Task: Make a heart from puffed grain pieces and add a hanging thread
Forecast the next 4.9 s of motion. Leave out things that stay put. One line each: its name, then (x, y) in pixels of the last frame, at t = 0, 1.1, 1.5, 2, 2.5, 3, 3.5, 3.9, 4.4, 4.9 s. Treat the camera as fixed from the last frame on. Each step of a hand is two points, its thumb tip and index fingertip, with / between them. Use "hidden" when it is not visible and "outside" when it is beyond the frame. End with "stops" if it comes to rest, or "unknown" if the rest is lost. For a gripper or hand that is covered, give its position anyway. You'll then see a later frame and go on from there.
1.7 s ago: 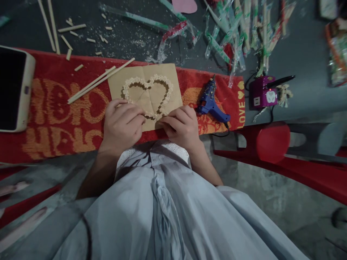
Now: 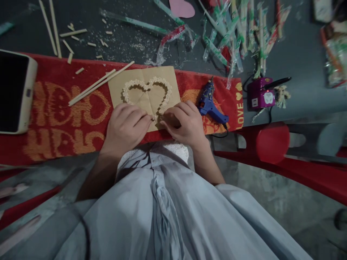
left hand: (151, 121)/(152, 124) (130, 108)/(128, 86) (130, 108)/(130, 89) (130, 109)/(130, 90) (142, 122)/(149, 114) (148, 118)/(148, 118) stops
right hand: (161, 119)/(163, 115) (169, 100)/(163, 81) (167, 102)/(163, 85) (167, 103)/(164, 87) (161, 120)/(156, 113) (159, 120)/(154, 114) (159, 119)/(154, 115) (160, 120)/(157, 113) (163, 119)/(161, 120) (161, 116)/(156, 117)

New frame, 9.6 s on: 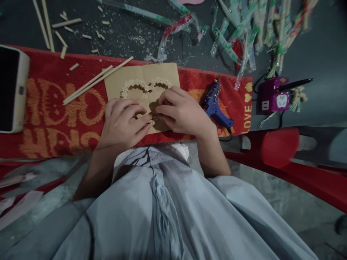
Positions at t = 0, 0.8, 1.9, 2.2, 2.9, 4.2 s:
left hand: (148, 123)/(152, 120) (146, 124)/(152, 121) (147, 125)/(153, 128) (143, 131)/(152, 129) (147, 128)/(156, 126) (150, 125)/(158, 126)
right hand: (160, 112)/(153, 117) (157, 117)/(155, 118) (157, 118)/(154, 118) (158, 118)/(154, 119) (157, 119)/(156, 119) (159, 116)/(155, 117)

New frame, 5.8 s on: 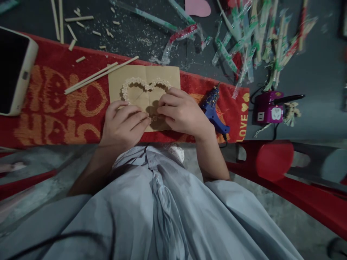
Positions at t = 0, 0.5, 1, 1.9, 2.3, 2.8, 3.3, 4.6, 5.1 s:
blue hot glue gun: (210, 110) (210, 110) (210, 110) (210, 110) (209, 109) (258, 107) (194, 136) (185, 130) (186, 131)
right hand: (160, 111)/(156, 118) (160, 112)/(155, 116) (159, 115)/(152, 117) (207, 114)/(208, 111) (207, 119)/(212, 108) (241, 117)/(239, 112) (188, 146)/(186, 151) (180, 139)/(181, 148) (180, 140)/(180, 147)

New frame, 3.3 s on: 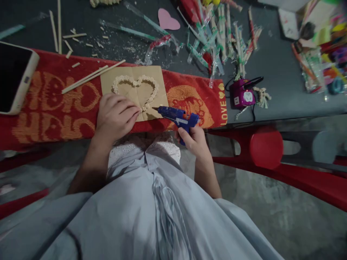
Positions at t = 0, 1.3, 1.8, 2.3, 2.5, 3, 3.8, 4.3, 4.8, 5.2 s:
blue hot glue gun: (179, 118) (171, 114) (172, 114) (199, 104) (200, 97) (190, 96) stops
right hand: (175, 127)/(177, 137) (167, 121)/(171, 135) (167, 122)/(170, 133) (197, 114)/(194, 120) (194, 107)/(199, 98) (149, 107)/(144, 105) (143, 107)/(147, 110) (138, 107)/(145, 110) (143, 106)/(146, 107) (142, 106)/(145, 111)

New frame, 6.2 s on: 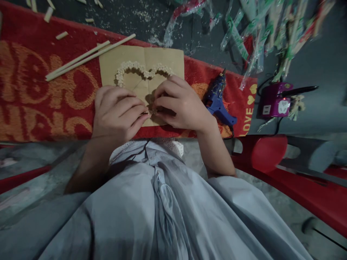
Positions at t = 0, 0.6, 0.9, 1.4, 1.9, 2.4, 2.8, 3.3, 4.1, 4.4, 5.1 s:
blue hot glue gun: (216, 103) (216, 103) (216, 103) (216, 103) (222, 100) (237, 103) (254, 107) (211, 100) (214, 94) stops
right hand: (153, 108)/(153, 110) (155, 106)/(155, 109) (162, 107)/(155, 103) (212, 110)/(221, 98) (216, 111)/(220, 98) unknown

